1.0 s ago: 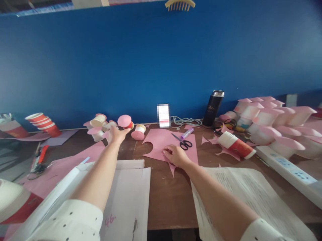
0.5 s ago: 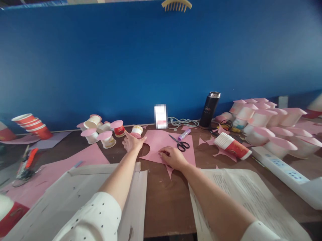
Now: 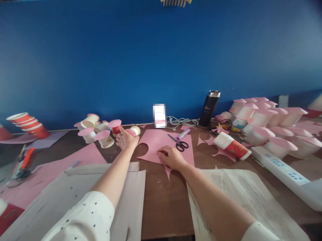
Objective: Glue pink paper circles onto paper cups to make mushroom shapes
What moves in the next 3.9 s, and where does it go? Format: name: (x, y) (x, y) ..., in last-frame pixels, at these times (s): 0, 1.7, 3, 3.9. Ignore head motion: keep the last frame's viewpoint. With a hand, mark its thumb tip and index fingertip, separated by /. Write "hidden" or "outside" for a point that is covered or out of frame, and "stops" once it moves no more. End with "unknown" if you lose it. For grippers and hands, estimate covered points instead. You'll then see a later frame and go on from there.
white and yellow cup with pink paper cap: (133, 132) (117, 138) stops
short stack of red paper cups: (9, 216) (12, 159) (87, 148) (84, 150)
left hand: (137, 136)/(118, 127) (35, 163)/(30, 158) (92, 154)/(91, 158) (193, 170)/(191, 171)
right hand: (160, 153)/(157, 152) (161, 155)/(158, 154) (165, 147)/(161, 145) (195, 128)/(193, 129)

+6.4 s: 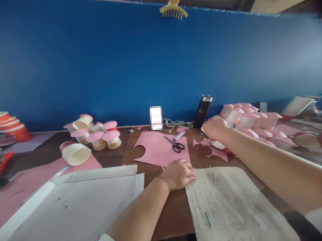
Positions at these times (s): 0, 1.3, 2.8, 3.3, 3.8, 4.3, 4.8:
single red paper cup: hidden (150, 136) (145, 136) (145, 135) (152, 137) (159, 140) (168, 138)
black scissors: (176, 145) (176, 145) (172, 139) (173, 141) (171, 146) (170, 151) (170, 151)
left hand: (196, 178)/(194, 179) (156, 139)/(146, 136) (152, 138)/(144, 137) (151, 137)/(143, 135) (159, 141)/(149, 135) (165, 145)/(156, 137) (166, 144)/(162, 136)

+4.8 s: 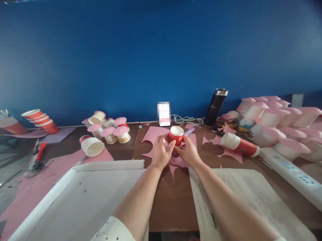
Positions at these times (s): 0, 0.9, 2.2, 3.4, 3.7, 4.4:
single red paper cup: (176, 137) (196, 128) (177, 134) (179, 134) (183, 130) (178, 133)
white glue pen: hidden hidden hidden (140, 130) (161, 125) (177, 142)
left hand: (173, 142)/(169, 134) (161, 143)/(159, 139) (148, 144)/(149, 140) (137, 140)/(137, 138) (156, 136)/(158, 135) (173, 146)/(174, 147)
right hand: (172, 144)/(176, 138) (188, 133)/(195, 132) (173, 142)/(179, 137) (175, 141)/(179, 136) (181, 137)/(177, 134) (178, 139)/(174, 138)

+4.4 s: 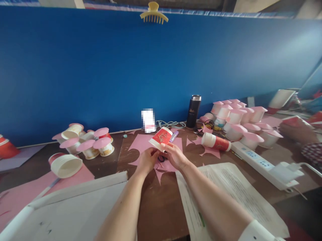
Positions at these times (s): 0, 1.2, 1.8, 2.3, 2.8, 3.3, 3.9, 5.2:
single red paper cup: (162, 138) (164, 135) (185, 128) (187, 127) (166, 136) (157, 143) (148, 137) (144, 136)
white glue pen: (162, 147) (162, 150) (176, 151) (179, 149) hidden hidden (176, 147) (173, 138)
left hand: (159, 151)/(160, 152) (160, 152)/(161, 155) (176, 157)/(172, 159) (148, 147)/(146, 151) (144, 143)/(143, 141) (146, 141)/(147, 147) (143, 143)/(142, 141) (146, 142)/(147, 141)
right hand: (162, 144)/(158, 143) (163, 140)/(163, 138) (179, 131)/(181, 136) (183, 130)/(185, 133) (162, 143)/(164, 138) (154, 153)/(154, 146) (175, 140)/(178, 132) (170, 137)/(168, 131)

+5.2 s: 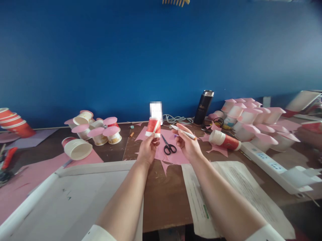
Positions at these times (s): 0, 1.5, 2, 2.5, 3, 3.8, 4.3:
single red paper cup: (153, 128) (168, 131) (176, 132) (160, 133) (158, 132) (161, 132) (162, 133)
white glue pen: (183, 132) (185, 132) (192, 133) (187, 131) (178, 139) stops
left hand: (155, 134)/(156, 133) (171, 140)/(173, 140) (179, 145)/(181, 140) (158, 137)/(159, 136) (160, 139)/(159, 136) (163, 139)/(163, 138) (162, 140)/(161, 138)
right hand: (180, 130)/(178, 124) (179, 131)/(180, 125) (185, 127)/(179, 127) (183, 129)/(183, 124) (171, 138)/(170, 134) stops

